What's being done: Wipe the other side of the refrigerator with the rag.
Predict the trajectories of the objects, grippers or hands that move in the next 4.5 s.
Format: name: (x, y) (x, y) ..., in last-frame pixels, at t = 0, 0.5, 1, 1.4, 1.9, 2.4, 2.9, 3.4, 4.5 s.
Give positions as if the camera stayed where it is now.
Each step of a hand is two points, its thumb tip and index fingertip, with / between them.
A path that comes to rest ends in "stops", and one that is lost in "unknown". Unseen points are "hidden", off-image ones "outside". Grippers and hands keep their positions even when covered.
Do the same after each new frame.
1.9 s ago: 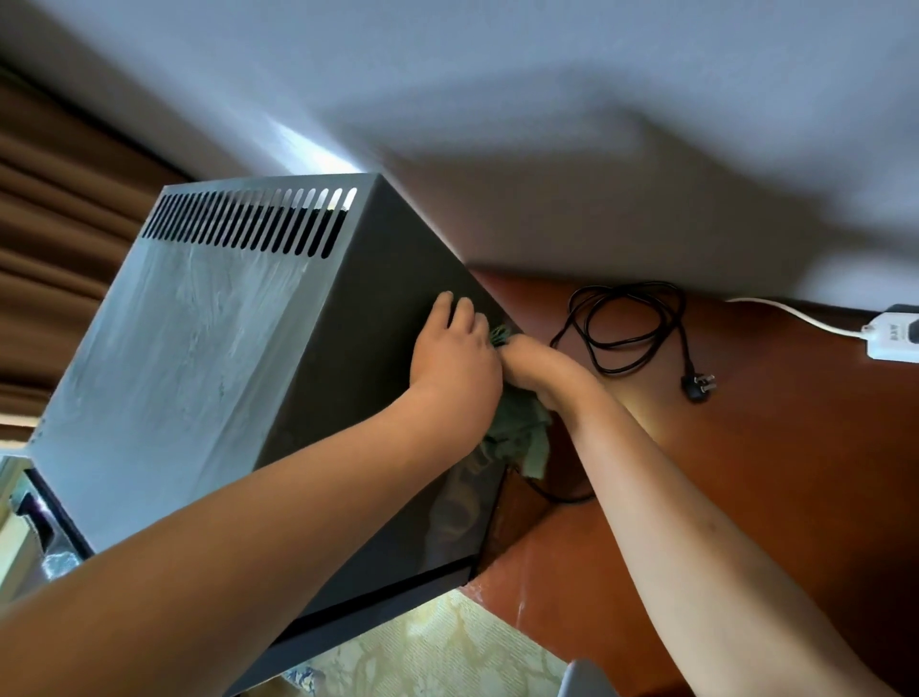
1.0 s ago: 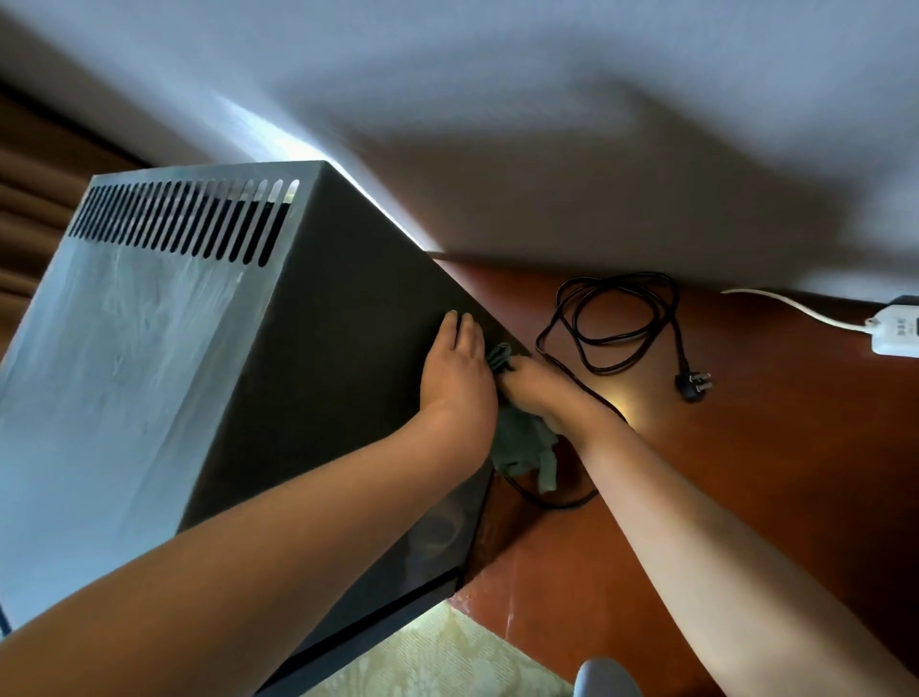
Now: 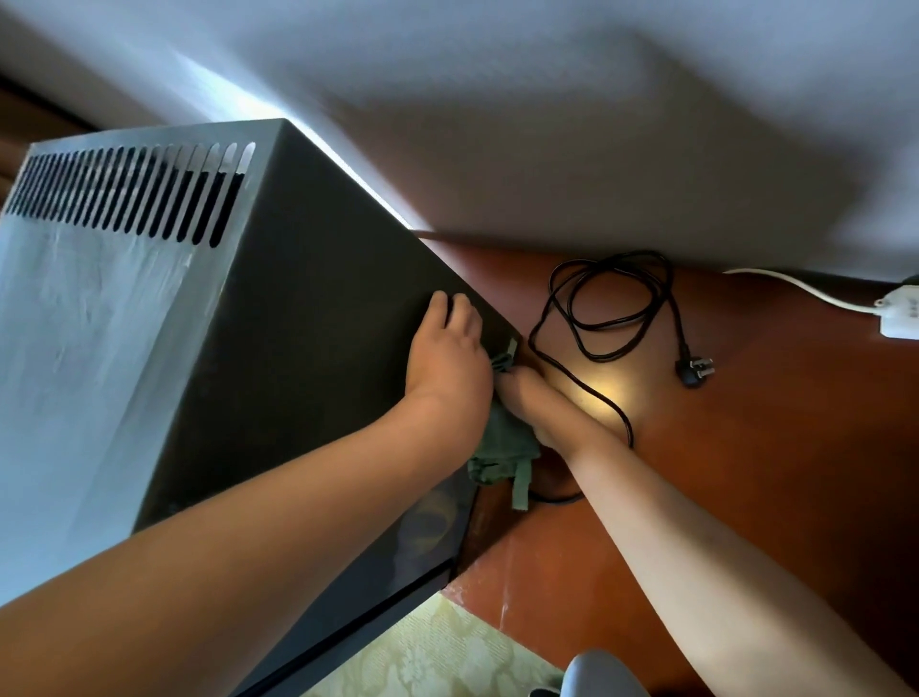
green cleaning rag: (504, 435) (516, 432) (512, 442) (498, 471) (461, 502) (460, 494) (457, 477) (445, 509) (439, 623)
left hand: (469, 384)/(476, 323) (471, 380)/(475, 324) (465, 374)/(474, 321) (423, 371)/(431, 321) (399, 433)/(419, 359) (410, 435)/(428, 369) (418, 435)/(435, 370) (415, 444)/(426, 383) (373, 533)/(387, 466)
right hand: (493, 379)/(489, 382) (506, 386)/(496, 378) (511, 407)/(505, 392) (498, 436)/(490, 412) (454, 457)/(450, 432) (451, 445)/(446, 413) (453, 432)/(451, 411) (440, 463)/(433, 438) (426, 580)/(422, 588)

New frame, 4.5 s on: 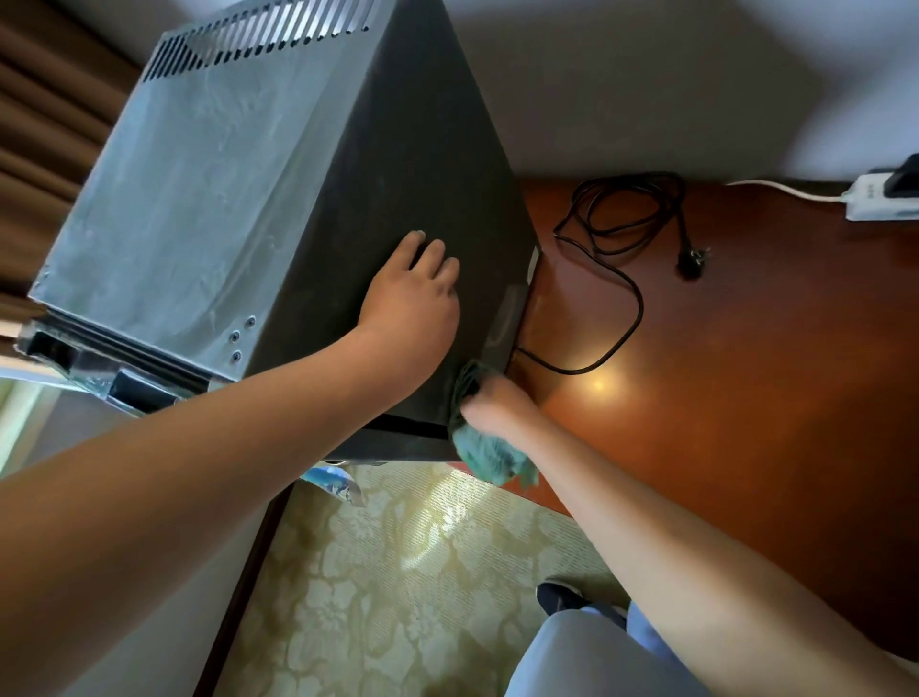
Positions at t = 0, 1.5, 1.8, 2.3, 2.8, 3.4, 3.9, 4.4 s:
green cleaning rag: (484, 438) (445, 479) (470, 480) (469, 501) (462, 469) (483, 477) (481, 451) (482, 434)
left hand: (442, 323)/(452, 278) (450, 351)/(458, 310) (460, 359)/(466, 325) (464, 363)/(473, 328) (463, 369)/(467, 334) (468, 370)/(474, 338) (470, 363)/(476, 326) (480, 368)/(484, 329)
right hand: (473, 402)/(469, 411) (450, 432)/(446, 409) (476, 443)/(471, 431) (466, 466)/(456, 448) (473, 432)/(460, 427) (488, 443)/(478, 437) (486, 409)/(472, 398) (482, 385)/(469, 367)

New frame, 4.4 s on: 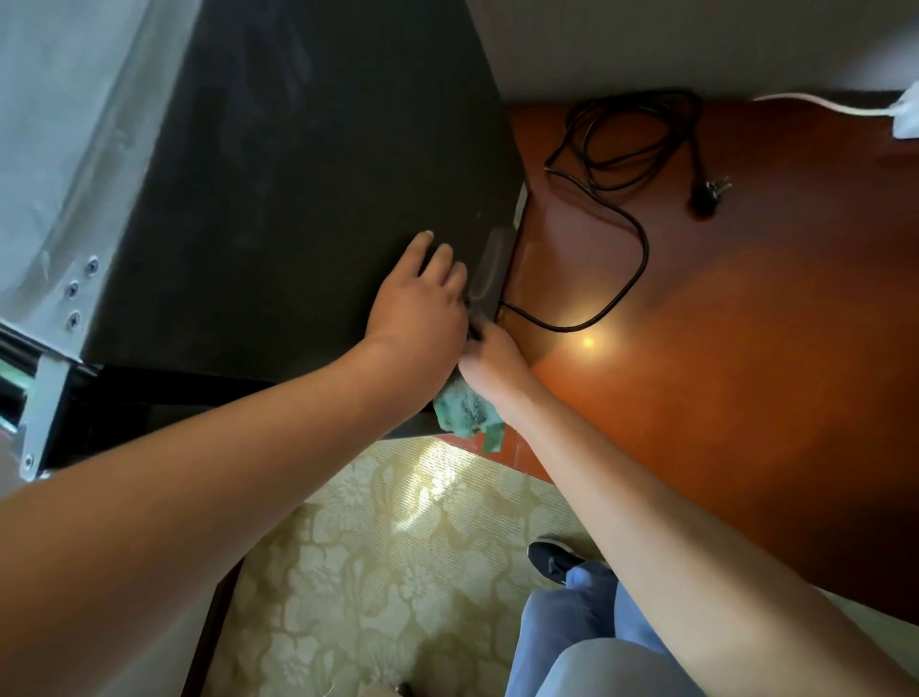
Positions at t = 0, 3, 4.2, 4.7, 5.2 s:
green cleaning rag: (464, 404) (518, 302) (513, 299) (510, 349) (512, 259)
left hand: (458, 327)/(462, 279) (494, 271)/(509, 225) (488, 290)/(496, 240) (481, 327)/(487, 288) (480, 308)/(481, 271)
right hand: (463, 348)/(447, 327) (506, 255)/(496, 242) (504, 261)/(493, 249) (499, 312)/(483, 316) (527, 228)/(506, 235)

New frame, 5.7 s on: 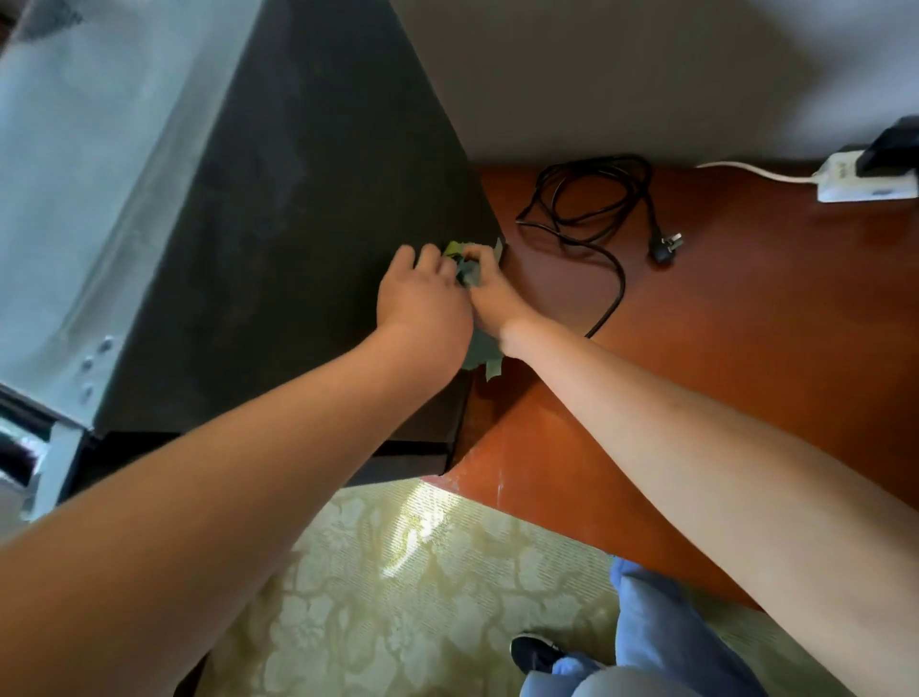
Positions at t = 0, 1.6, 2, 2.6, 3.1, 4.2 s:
green cleaning rag: (477, 323) (303, 306) (350, 133) outside outside (143, 133)
left hand: (442, 322)/(449, 272) (169, 287)/(187, 143) (175, 40)/outside outside outside outside
right hand: (449, 290)/(458, 256) (207, 162)/(256, 133) (284, 21)/outside outside outside (60, 162)/(65, 106)

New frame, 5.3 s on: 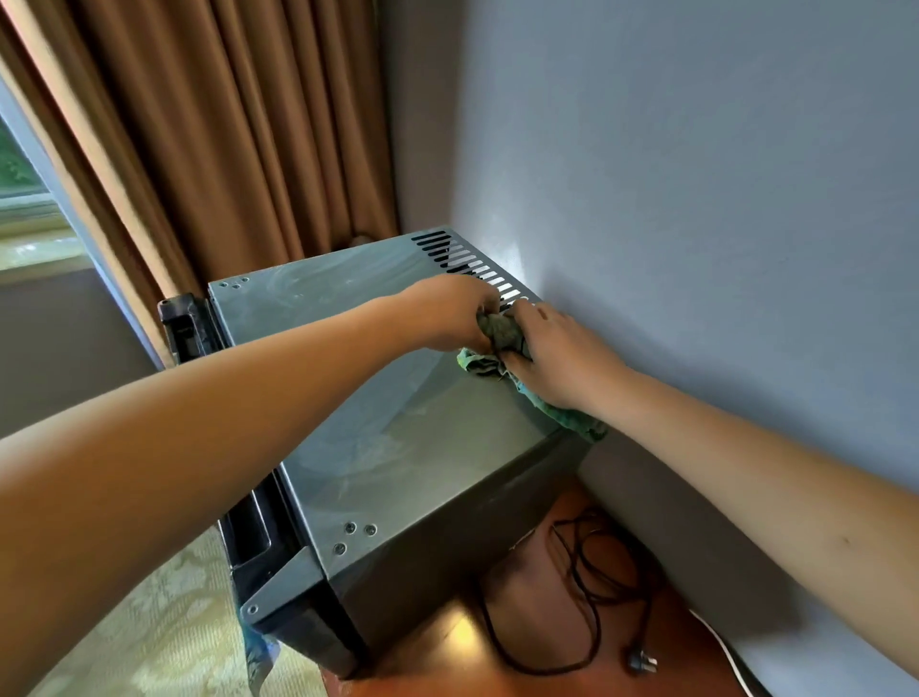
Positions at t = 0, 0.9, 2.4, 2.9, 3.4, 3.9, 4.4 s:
green cleaning rag: (514, 366) (496, 426) (397, 472) (328, 492) (332, 401) (339, 421) (459, 304)
left hand: (489, 343)/(490, 319) (458, 408)/(449, 390) (356, 464)/(352, 426) (308, 478)/(312, 440) (306, 395)/(310, 373) (316, 413)/(326, 384) (445, 296)/(446, 288)
right hand: (505, 351)/(515, 323) (476, 418)/(495, 383) (381, 465)/(400, 424) (324, 485)/(345, 440) (333, 400)/(352, 366) (338, 429)/(351, 383) (461, 307)/(482, 287)

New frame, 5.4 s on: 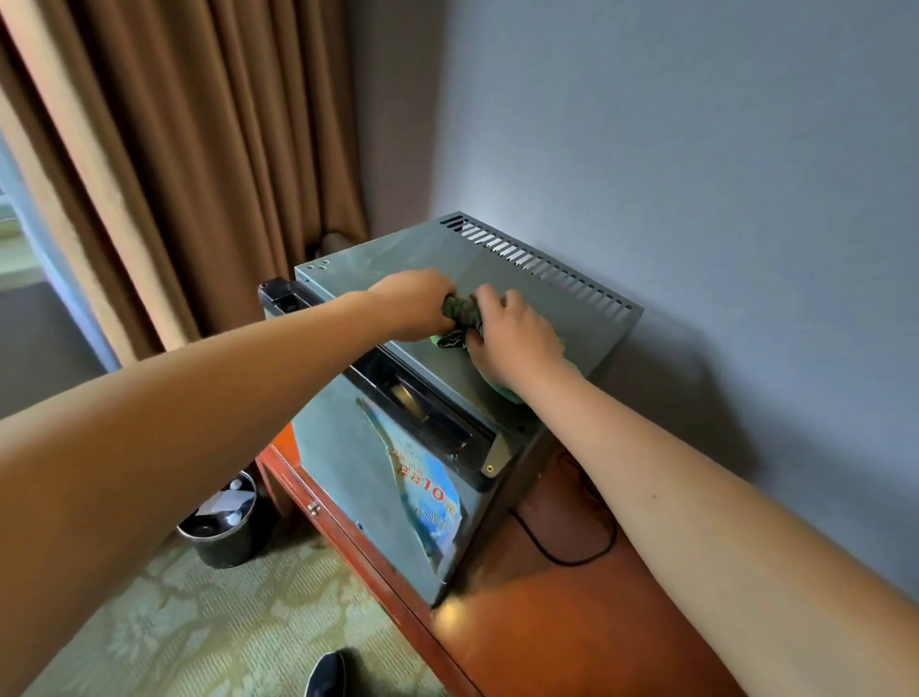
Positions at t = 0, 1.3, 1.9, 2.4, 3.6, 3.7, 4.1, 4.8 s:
green cleaning rag: (464, 325) (452, 222) (446, 244) (435, 298) (406, 215) (399, 217) (352, 252) (353, 299)
left hand: (448, 320)/(440, 315) (439, 217)/(437, 215) (430, 239)/(427, 237) (418, 296)/(409, 287) (391, 217)/(384, 222) (386, 218)/(372, 226) (333, 252)/(327, 251) (333, 300)/(328, 291)
right hand: (470, 333)/(486, 306) (462, 221)/(466, 209) (455, 246)/(462, 229) (443, 304)/(451, 281) (411, 216)/(407, 201) (406, 221)/(401, 206) (356, 258)/(355, 232) (357, 303)/(360, 279)

